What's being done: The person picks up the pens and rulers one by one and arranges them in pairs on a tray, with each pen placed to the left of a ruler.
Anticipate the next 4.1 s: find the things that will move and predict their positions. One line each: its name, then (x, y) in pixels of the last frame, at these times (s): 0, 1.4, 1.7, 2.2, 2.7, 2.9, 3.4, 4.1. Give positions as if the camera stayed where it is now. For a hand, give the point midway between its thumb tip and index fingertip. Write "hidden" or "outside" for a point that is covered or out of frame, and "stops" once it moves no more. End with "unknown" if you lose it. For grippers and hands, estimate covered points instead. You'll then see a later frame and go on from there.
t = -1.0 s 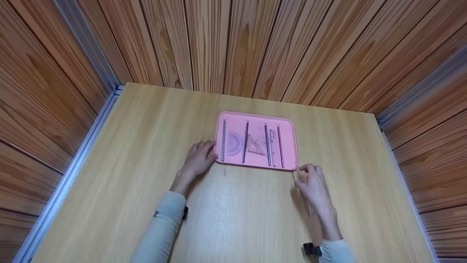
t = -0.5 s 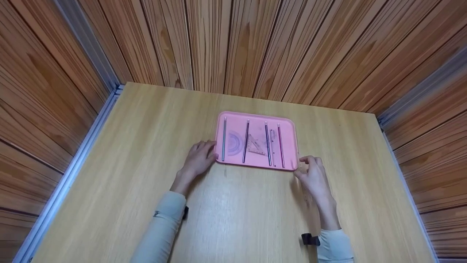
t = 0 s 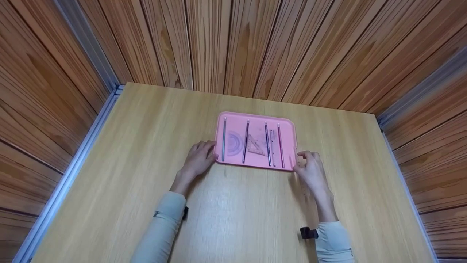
clear plastic straight ruler: (295, 164) (290, 151) (289, 149) stops
right hand: (301, 161) (294, 145) (293, 142) (291, 138) (289, 142) stops

